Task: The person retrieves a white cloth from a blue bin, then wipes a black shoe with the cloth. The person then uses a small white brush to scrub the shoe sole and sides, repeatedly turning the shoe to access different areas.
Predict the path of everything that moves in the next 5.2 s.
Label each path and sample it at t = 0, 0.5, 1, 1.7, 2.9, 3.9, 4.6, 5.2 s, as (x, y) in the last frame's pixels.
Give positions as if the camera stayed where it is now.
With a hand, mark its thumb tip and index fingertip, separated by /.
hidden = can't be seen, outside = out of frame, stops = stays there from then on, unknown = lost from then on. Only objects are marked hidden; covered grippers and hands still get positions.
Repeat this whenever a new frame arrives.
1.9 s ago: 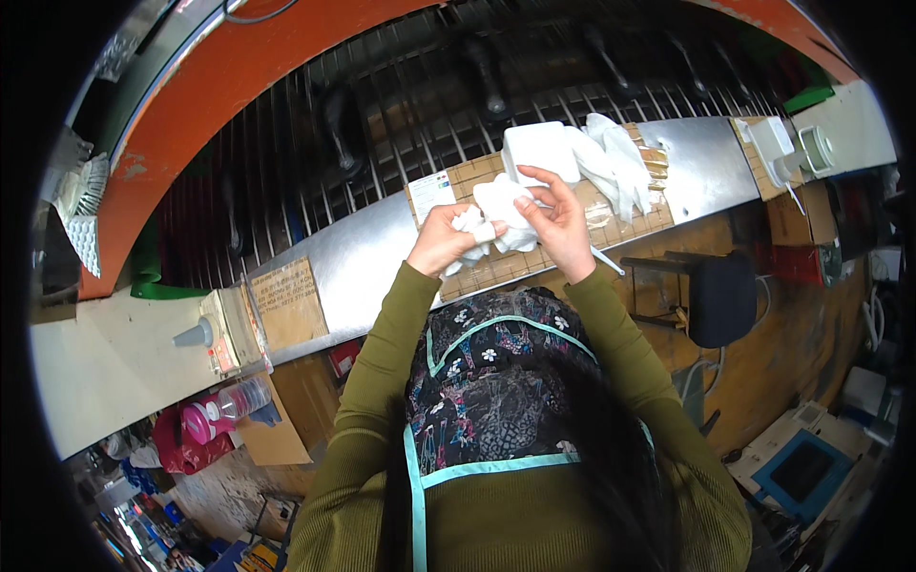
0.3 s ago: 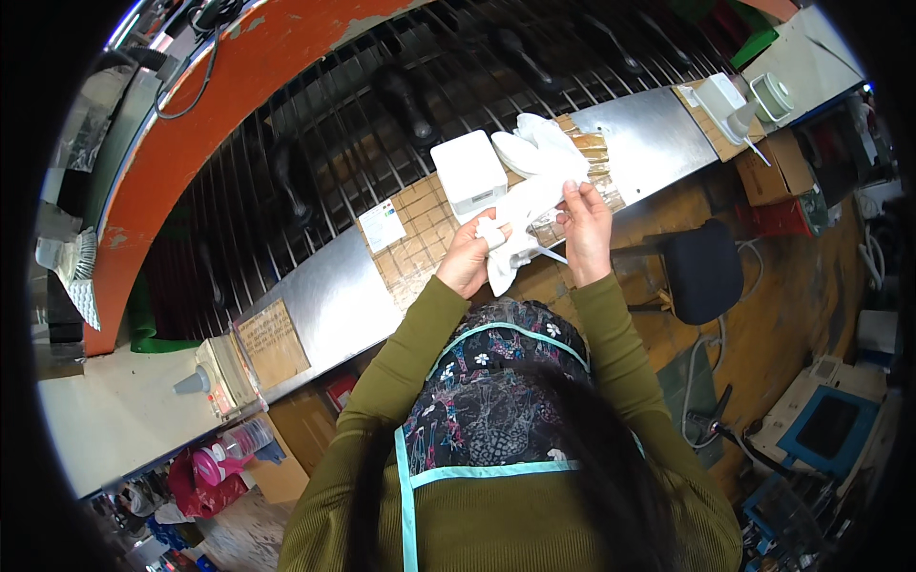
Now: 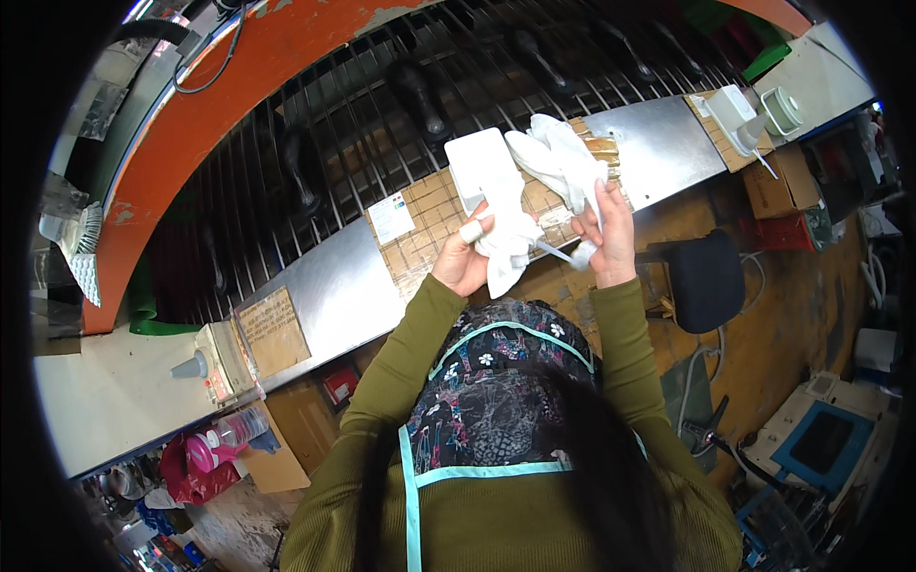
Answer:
crumpled white cloth: (505, 232) (504, 239) (498, 249) (518, 240) (355, 261) (306, 309) (727, 289) (869, 288)
left hand: (488, 217)/(512, 195) (454, 204)/(510, 204) (428, 211)/(508, 206) (527, 282)/(531, 242) (349, 283)/(338, 255) (306, 294)/(313, 276) (721, 294)/(729, 257) (761, 299)/(759, 279)
right hand: (601, 183)/(592, 184) (530, 209)/(532, 196) (511, 221)/(521, 212) (530, 214)/(542, 181) (364, 266)/(356, 250) (303, 310)/(303, 297) (731, 291)/(740, 270) (865, 288)/(875, 289)

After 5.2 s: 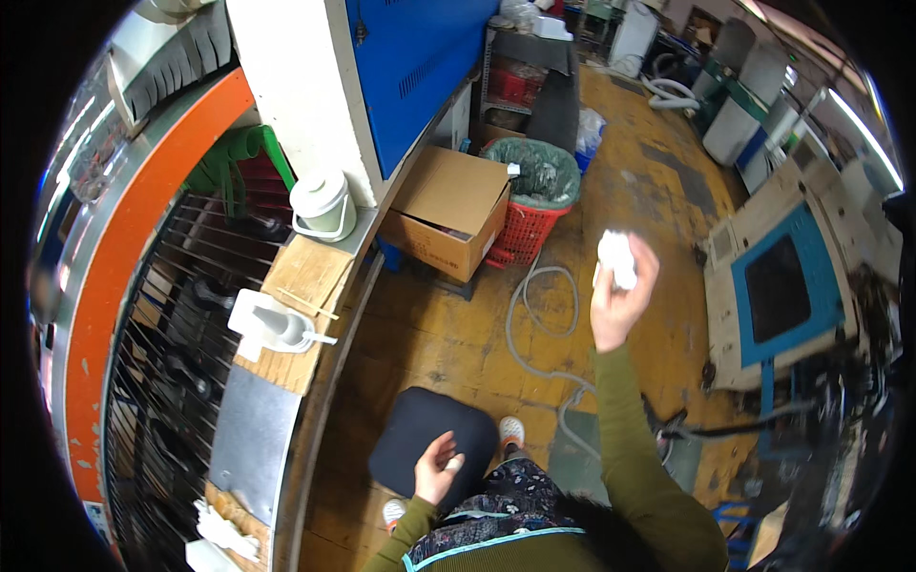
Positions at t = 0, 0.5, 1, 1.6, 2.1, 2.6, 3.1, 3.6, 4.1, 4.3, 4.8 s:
left hand: (464, 459)/(451, 434) (424, 507)/(402, 497) outside outside outside unknown
right hand: (611, 266)/(631, 244) (526, 204)/(532, 183) outside (231, 518)/(211, 506) (241, 523)/(224, 508) outside outside/(184, 562) outside outside outside outside/(264, 567)

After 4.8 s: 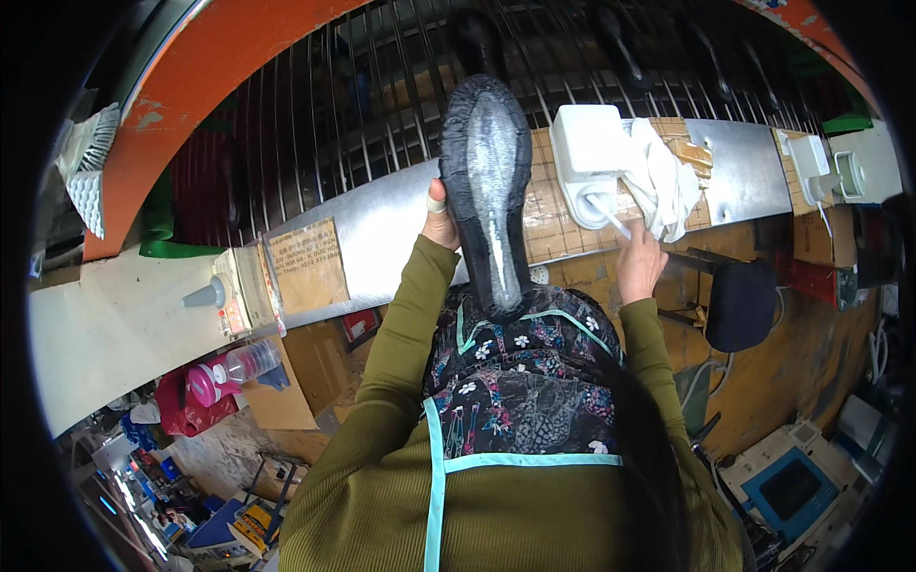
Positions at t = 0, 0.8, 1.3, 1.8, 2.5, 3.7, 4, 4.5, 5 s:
black shoe on a last: (487, 193) (478, 241) (533, 205) (532, 207) (476, 187) (428, 209) (435, 203) (450, 200) (537, 148)
small white brush: (613, 219) (616, 215) (622, 188) (577, 217) (623, 228) (630, 236) stops
white sole-shaped fabric piece: hidden hidden hidden hidden hidden hidden (679, 203) (711, 189) (713, 227)
left hand: (424, 181)/(482, 162) (411, 194)/(488, 180) (455, 154)/(530, 148) (446, 145)/(536, 135) (392, 158)/(474, 132) (359, 203)/(413, 170) (366, 196)/(422, 164) (376, 180)/(436, 152) (449, 96)/(522, 80)
right hand: (626, 238)/(630, 227) (636, 225)/(633, 219) (643, 214)/(645, 199) (621, 222)/(623, 204) (633, 241)/(634, 235) (689, 158)/(688, 161) (679, 167)/(682, 166) (734, 180)/(727, 166) (740, 208)/(733, 184)

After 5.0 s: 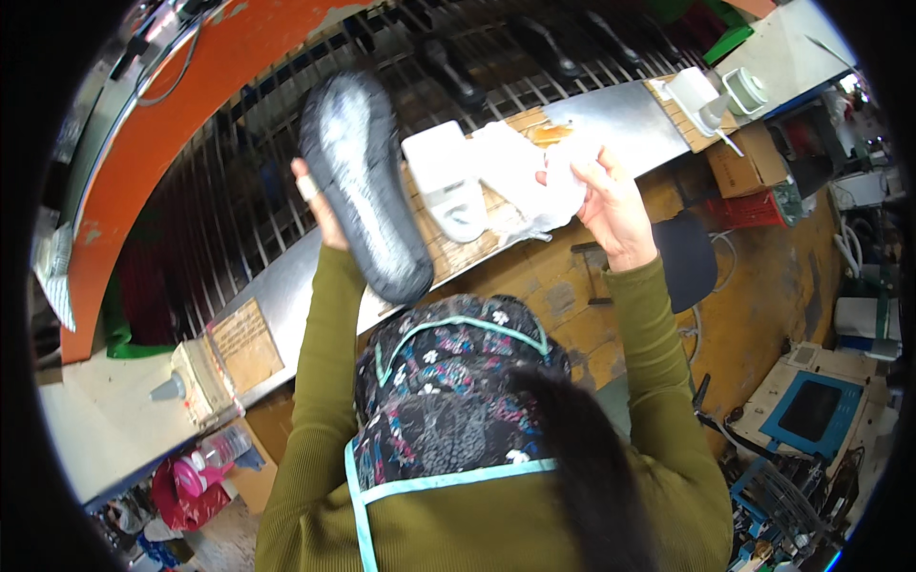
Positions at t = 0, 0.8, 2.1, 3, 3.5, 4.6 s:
black shoe on a last: (365, 186) (352, 194) (350, 212) (342, 176) (366, 207) (363, 216)
white sole-shaped fabric piece: (560, 189) (409, 189) (431, 150) (388, 256) (356, 225) (351, 203)
left hand: (290, 169)/(353, 133) (269, 185)/(341, 139) (298, 195)/(383, 127) (255, 167)/(344, 117) (283, 199)/(362, 153) (279, 203)/(355, 162)
right hand: (579, 158)/(568, 139) (401, 136)/(404, 126) (447, 150)/(445, 135) (387, 232)/(386, 212) (342, 158)/(352, 141) (397, 273)/(377, 283)

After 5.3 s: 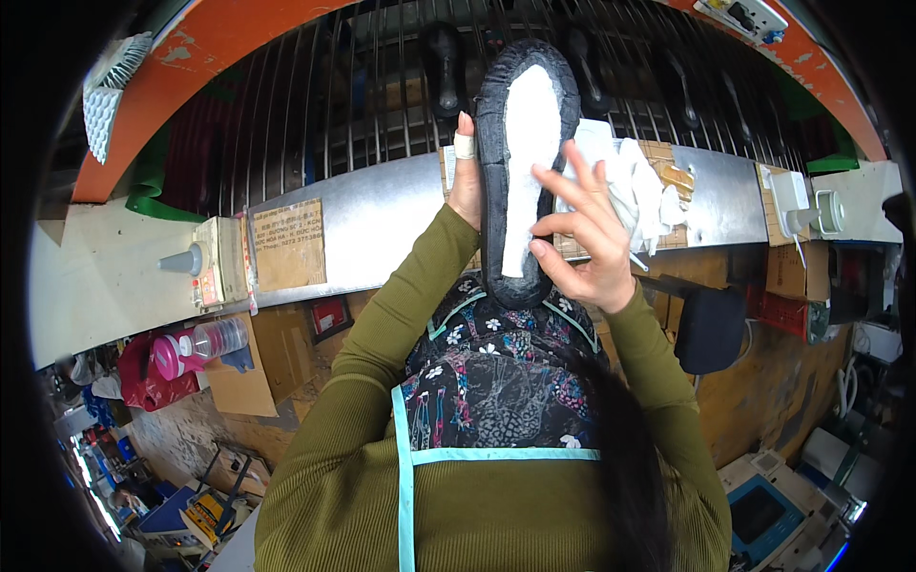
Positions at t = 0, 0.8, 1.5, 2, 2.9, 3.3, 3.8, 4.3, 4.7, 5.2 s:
black shoe on a last: (524, 172) (504, 185) (508, 167) (513, 177) (528, 187) (533, 188) (534, 193) (545, 193) (482, 203) (484, 207)
small white brush: (635, 262) (635, 262) (635, 262) (635, 262) (635, 262) (635, 262) (635, 262) (635, 262) (603, 235) (598, 220)
white sole-shaped fabric piece: (527, 166) (506, 180) (513, 161) (517, 173) (533, 196) (540, 185) (540, 186) (556, 181) (480, 183) (483, 188)
left hand: (455, 112)/(535, 114) (428, 129)/(512, 118) (434, 119)/(515, 115) (441, 123)/(521, 121) (457, 129)/(537, 131) (467, 130)/(542, 136) (471, 131)/(542, 143) (486, 133)/(558, 152) (437, 169)/(508, 180) (421, 171)/(490, 174)
right hand: (542, 234)/(541, 236) (529, 250)/(545, 243) (521, 249)/(532, 248) (523, 230)/(548, 199) (545, 133)/(565, 125) (555, 110)/(577, 101) (552, 124)/(598, 75) (526, 262)/(586, 183) (594, 237)/(603, 223) (606, 229)/(604, 223)

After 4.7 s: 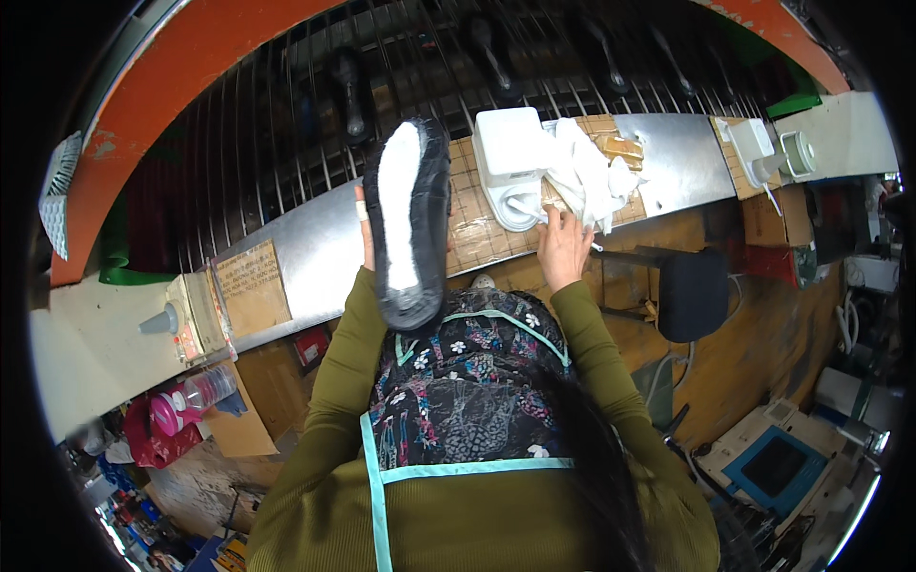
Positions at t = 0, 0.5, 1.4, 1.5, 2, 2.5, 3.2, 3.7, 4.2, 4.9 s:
black shoe on a last: (408, 222) (412, 224) (461, 185) (449, 186) (381, 185) (299, 215) (248, 209) (223, 181) stops
small white brush: (551, 223) (544, 209) (498, 143) (479, 195) (387, 123) (327, 156) (393, 144) (450, 138) (547, 222) (546, 218)
white sole-shaped fabric piece: (398, 203) (404, 207) (461, 179) (443, 177) (374, 182) (281, 204) (239, 187) (219, 178) stops
black shoe on a last: (351, 94) (351, 94) (351, 94) (351, 94) (351, 94) (351, 94) (346, 127) (338, 171) (346, 226) (321, 278)
left hand: (362, 195)/(437, 190) (348, 200)/(420, 187) (395, 150)/(469, 146) (378, 152)/(457, 142) (318, 177)/(389, 152) (269, 222)/(300, 194) (235, 222)/(248, 206) (284, 218)/(322, 187) (347, 307)/(354, 216) (324, 261)/(326, 177)
right hand: (543, 227)/(550, 211) (555, 217)/(551, 210) (534, 163)/(532, 142) (520, 204)/(511, 186) (427, 131)/(425, 116) (353, 165)/(352, 166) (348, 139)/(371, 120) (429, 215)/(453, 181) (558, 231)/(557, 228) (551, 219)/(549, 223)

